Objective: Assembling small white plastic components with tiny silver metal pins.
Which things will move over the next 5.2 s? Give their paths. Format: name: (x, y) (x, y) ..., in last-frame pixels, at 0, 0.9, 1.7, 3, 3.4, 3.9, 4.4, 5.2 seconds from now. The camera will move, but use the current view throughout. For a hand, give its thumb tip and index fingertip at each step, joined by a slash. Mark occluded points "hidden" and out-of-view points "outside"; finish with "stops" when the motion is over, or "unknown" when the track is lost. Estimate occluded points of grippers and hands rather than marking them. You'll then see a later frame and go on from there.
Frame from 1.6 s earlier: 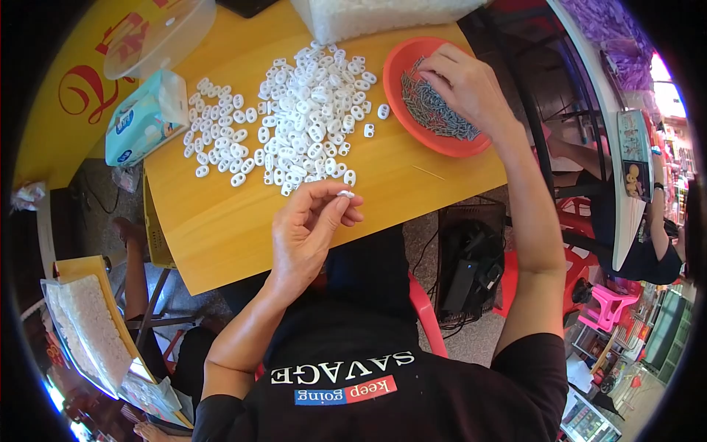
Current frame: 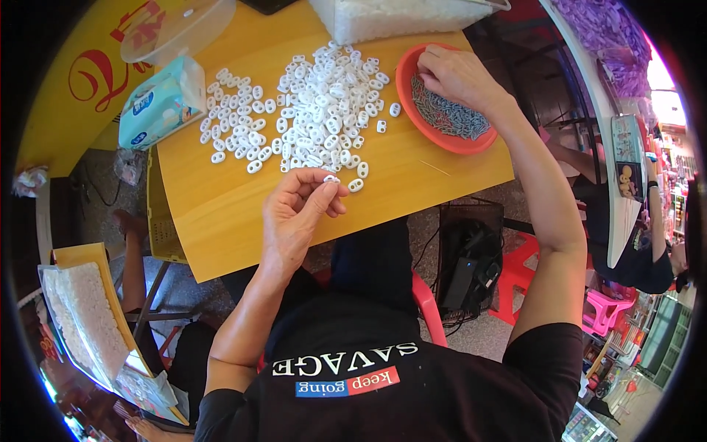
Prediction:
small white plastic insert: hidden (329, 187) (331, 219) (342, 230) (348, 241) (330, 228) (320, 227) (324, 226)
white oval plastic shell: (356, 185) (356, 185) (356, 185) (356, 185) (356, 185) (356, 185) (351, 187) (345, 199)
tiny silver metal pin: hidden (339, 180) (340, 215) (348, 227) (353, 242) (339, 228) (330, 226) (333, 222)
right hand: (426, 73)/(430, 68) (354, 177)/(344, 174) (349, 213)/(346, 210) (353, 230)/(362, 230) (356, 242)/(365, 239) (368, 200)/(369, 194) (360, 189)/(359, 183) (348, 210)/(342, 187)

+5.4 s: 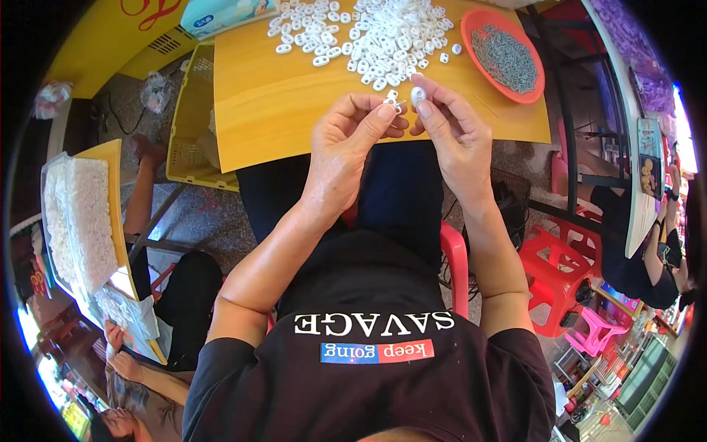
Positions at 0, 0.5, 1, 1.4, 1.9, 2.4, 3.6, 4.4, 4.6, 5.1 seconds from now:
small white plastic insert: (391, 105) (395, 104) (395, 106) (388, 107) (386, 121) (372, 145) (373, 125) (380, 127) (386, 130) (389, 131)
white oval plastic shell: (418, 96) (418, 97) (405, 105) (396, 107) (391, 119) (376, 142) (378, 123) (394, 117) (397, 113) (399, 115)
left hand: (387, 108)/(390, 107) (390, 108)/(394, 110) (394, 108)/(394, 110) (389, 114)/(388, 113) (382, 121)/(404, 104) (370, 147)/(399, 147) (366, 130)/(362, 132) (370, 125)/(369, 133) (375, 128)/(373, 136) (380, 128)/(374, 135)
right hand: (421, 106)/(415, 82) (424, 110)/(425, 87) (414, 114)/(413, 97) (405, 119)/(404, 99) (407, 127)/(407, 78) (395, 153)/(391, 87) (387, 133)/(386, 116) (405, 124)/(400, 102) (410, 119)/(402, 99) (413, 118)/(404, 100)

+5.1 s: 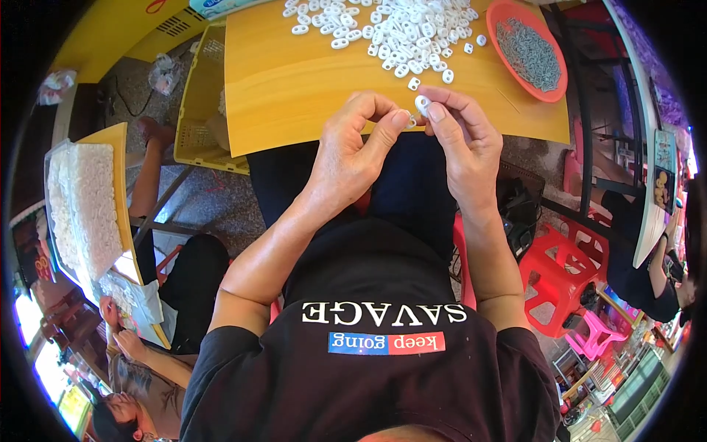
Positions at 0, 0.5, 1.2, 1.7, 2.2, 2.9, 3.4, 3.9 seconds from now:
small white plastic insert: (410, 120) (409, 121) (406, 113) (406, 111) (405, 109) (402, 101) (386, 114) (343, 120)
white oval plastic shell: (423, 105) (419, 107) (410, 101) (411, 101) (409, 100) (405, 97) (389, 112) (344, 120)
left hand: (401, 117)/(394, 123) (403, 115)/(397, 121) (401, 108)/(396, 115) (400, 112)/(392, 118) (397, 107)/(388, 112) (395, 103)/(394, 109) (386, 120)/(413, 99) (345, 125)/(365, 113)
right hand: (437, 109)/(427, 89) (431, 112)/(421, 93) (418, 113)/(415, 95) (422, 107)/(418, 89) (417, 109)/(413, 91) (417, 105)/(411, 86) (408, 119)/(422, 66) (372, 128)/(382, 73)

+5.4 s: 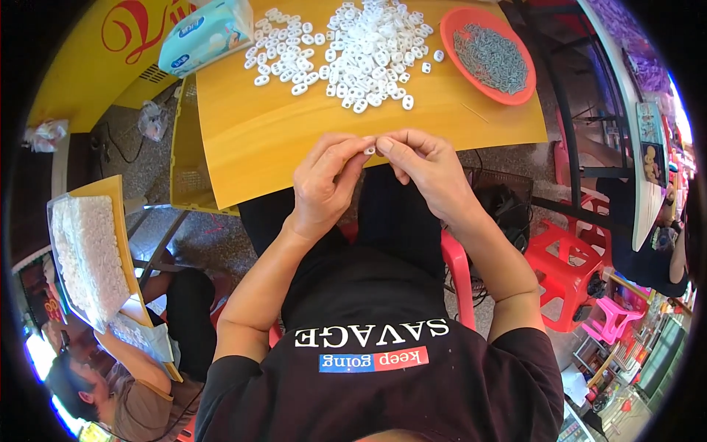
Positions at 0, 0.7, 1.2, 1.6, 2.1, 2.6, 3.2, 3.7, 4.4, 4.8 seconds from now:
small white plastic insert: (369, 149) (372, 123) (383, 123) (384, 128) (385, 131) (379, 121) (364, 105) (362, 116) (362, 127) (355, 136)
white oval plastic shell: (408, 102) (415, 98) (426, 105) stops
tiny silver metal pin: hidden hidden hidden hidden hidden (470, 27) (382, 97) (376, 115) (373, 125) (362, 135)
left hand: (363, 154)/(368, 138) (372, 133)/(375, 122) (382, 132)/(384, 126) (380, 138)/(381, 131) (381, 140)/(382, 135) (376, 131)/(379, 125) (363, 111)/(364, 109) (363, 121)/(365, 118) (367, 132)/(366, 130) (354, 139)/(357, 139)
right hand: (386, 141)/(378, 146) (420, 106)/(424, 97) (489, 67)/(489, 60) (485, 41)/(485, 38) (466, 32)/(468, 31) (478, 32)/(473, 32) (401, 93)/(390, 88) (389, 111)/(378, 107) (382, 122)/(380, 123) (370, 136)/(371, 134)

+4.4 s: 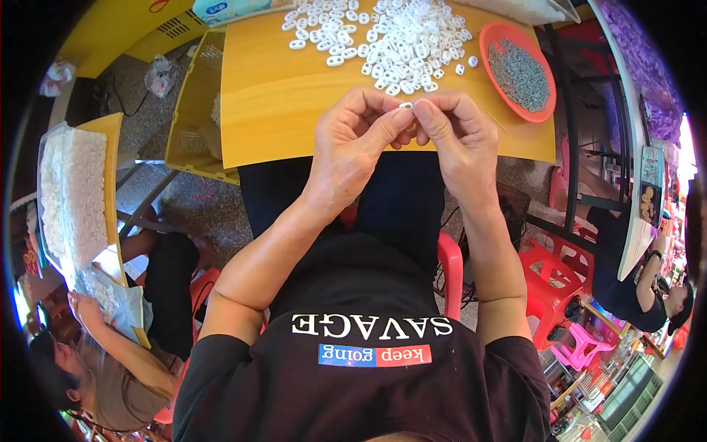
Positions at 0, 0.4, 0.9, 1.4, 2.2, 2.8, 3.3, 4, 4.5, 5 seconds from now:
small white plastic insert: (405, 106) (388, 116) (406, 115) (397, 109) (405, 104) (405, 104) (403, 107) (372, 127) (185, 84) hidden
white oval plastic shell: (456, 104) (456, 104) (456, 104) (451, 97) (426, 101) (416, 103) (408, 104) (373, 127) (185, 85) hidden
tiny silver metal pin: (412, 107) (393, 117) (409, 116) (406, 110) (414, 106) hidden hidden hidden hidden hidden
left hand: (407, 113)/(404, 111) (387, 118)/(387, 120) (405, 118)/(404, 120) (393, 111)/(394, 112) (403, 107)/(403, 106) (404, 109)/(404, 110) (394, 113)/(397, 103) (376, 139)/(398, 133) (197, 87)/(188, 71) (318, 106)/(314, 72)
right hand: (422, 107)/(419, 108) (402, 119)/(402, 118) (415, 119)/(416, 122) (460, 106)/(454, 94) (438, 102)/(432, 86) (425, 111)/(422, 92) (419, 112)/(416, 85) (383, 141)/(399, 61) (444, 90)/(439, 81) (447, 83)/(448, 75)

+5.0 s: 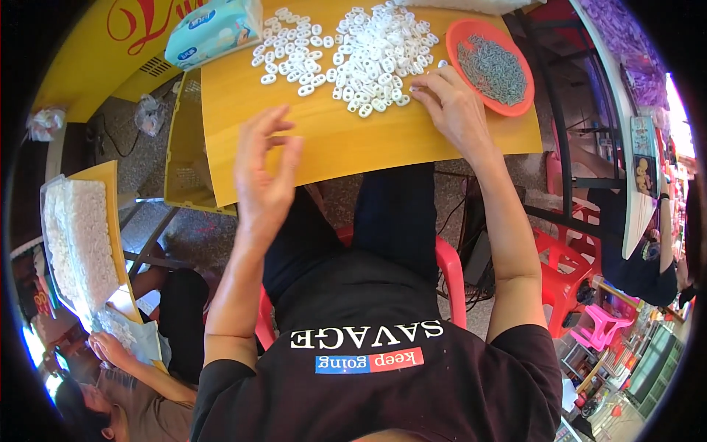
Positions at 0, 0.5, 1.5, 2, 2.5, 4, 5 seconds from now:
small white plastic insert: (414, 88) (425, 108) (418, 133) stops
left hand: (293, 140)/(284, 108) (402, 129)/(405, 120) (410, 135)/(413, 130) (412, 137)/(415, 132) stops
right hand: (418, 93)/(418, 84) (432, 107)/(432, 104) (472, 41)/(473, 40) (465, 41)/(470, 41) (462, 44)/(470, 44) (465, 43)/(468, 41) (473, 44)/(472, 41)

